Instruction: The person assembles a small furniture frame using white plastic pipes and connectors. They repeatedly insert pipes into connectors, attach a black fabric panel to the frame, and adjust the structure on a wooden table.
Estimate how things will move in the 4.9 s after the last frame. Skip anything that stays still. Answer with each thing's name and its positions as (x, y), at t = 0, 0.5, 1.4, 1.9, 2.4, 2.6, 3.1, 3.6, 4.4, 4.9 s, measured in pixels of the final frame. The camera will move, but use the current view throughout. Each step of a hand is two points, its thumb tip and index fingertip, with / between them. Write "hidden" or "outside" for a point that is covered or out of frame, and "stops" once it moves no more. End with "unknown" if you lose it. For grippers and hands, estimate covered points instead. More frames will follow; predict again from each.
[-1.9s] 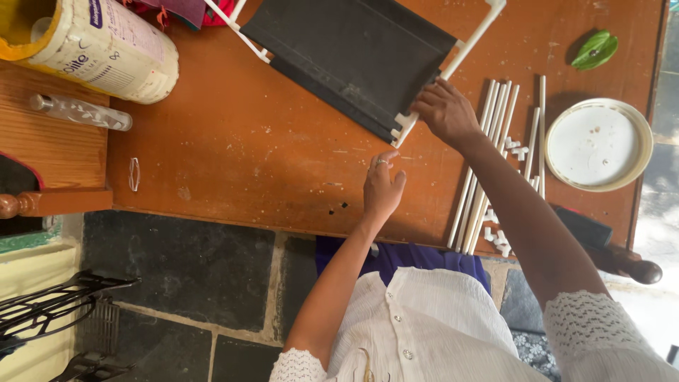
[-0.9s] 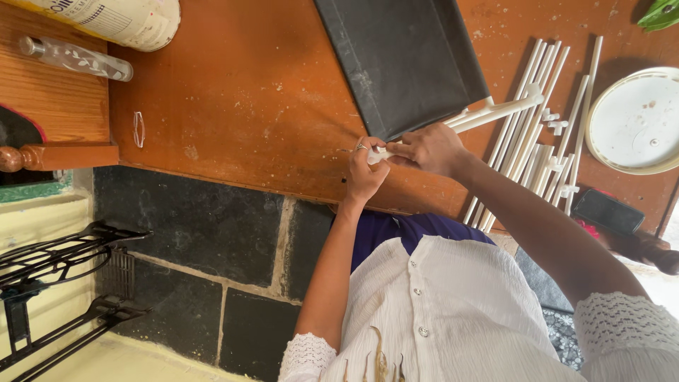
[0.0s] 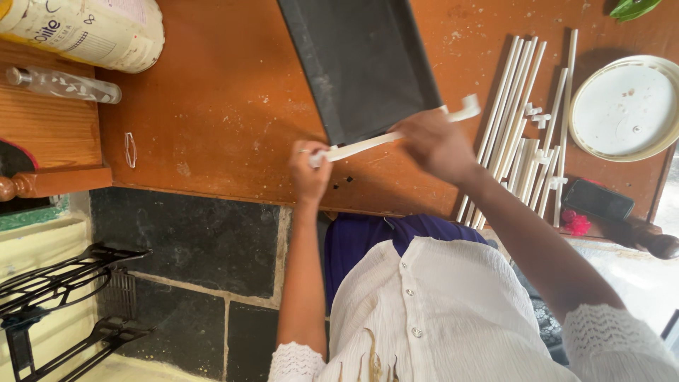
white pipe frame with black fabric panel: (359, 62) (345, 67) (341, 60) (350, 38) (350, 38) (350, 38) (353, 35) (337, 48) (341, 49) (369, 25)
white plastic pipe: (393, 136) (367, 143) (350, 155) (348, 159) (521, 143) (507, 135) stops
white plastic corner connector: (470, 105) (440, 119) (422, 129) (427, 124) (427, 124) (430, 123) (436, 119) (427, 125) (538, 111) (525, 171)
white plastic corner connector: (317, 159) (292, 160) (281, 161) (287, 162) (287, 162) (287, 162) (286, 162) (280, 163) (284, 164) (337, 149)
left hand: (324, 155)/(325, 150) (402, 147)/(397, 126) (409, 144)/(403, 136) (408, 180)/(405, 178) (503, 143)/(516, 127) (465, 129)/(468, 108) (428, 145)/(432, 110) (416, 138)/(420, 126) (434, 139)/(429, 132) (472, 119)/(470, 84)
right hand: (407, 141)/(403, 132) (433, 135)/(435, 119) (426, 131)/(418, 129) (438, 131)/(451, 110) (517, 170)/(509, 177) (518, 182)/(510, 184) (502, 156)/(502, 153) (410, 138)/(429, 122) (523, 129)/(526, 114) (512, 183)/(516, 171)

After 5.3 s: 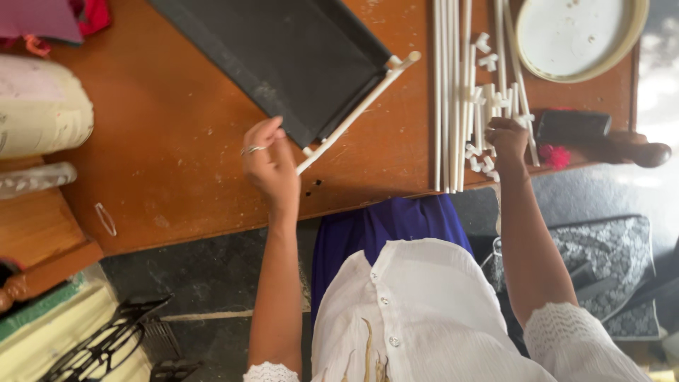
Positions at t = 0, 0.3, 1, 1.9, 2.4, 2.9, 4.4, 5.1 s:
white pipe frame with black fabric panel: (281, 51) (301, 64) (284, 63) (280, 56) (275, 46) (281, 49) (281, 22) (278, 40)
white plastic corner connector: (294, 168) (302, 162) (319, 167) (377, 113) hidden hidden hidden hidden
left hand: (279, 133)/(279, 122) (298, 165)/(301, 156) (335, 167)/(333, 167) (343, 163)/(342, 162) (306, 157)/(295, 154) (302, 164)/(296, 151) (139, 55)/(104, 37) (124, 76)/(124, 82)
right hand: (493, 132)/(491, 119) (385, 149)/(381, 136) (314, 175)/(321, 154) (384, 111)/(383, 102) (476, 143)/(477, 142) (461, 127)/(461, 119) (328, 141)/(333, 133) (419, 112)/(442, 108)

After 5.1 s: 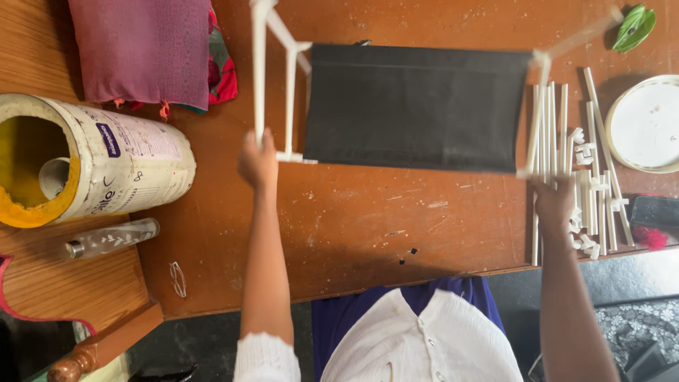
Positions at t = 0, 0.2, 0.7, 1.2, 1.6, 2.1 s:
white pipe frame with black fabric panel: (416, 108) (399, 96) (467, 82) (509, 120) (481, 135) (475, 133)
left hand: (267, 129)/(260, 134) (280, 183)/(284, 190) (446, 203)/(445, 214) (494, 219)/(486, 213) (525, 228)/(522, 216) (525, 228)/(501, 221)
right hand: (532, 180)/(553, 177) (528, 135)/(546, 122) (497, 179)/(481, 183) (520, 229)/(522, 219) (530, 229)/(531, 220) (533, 230)/(536, 221)

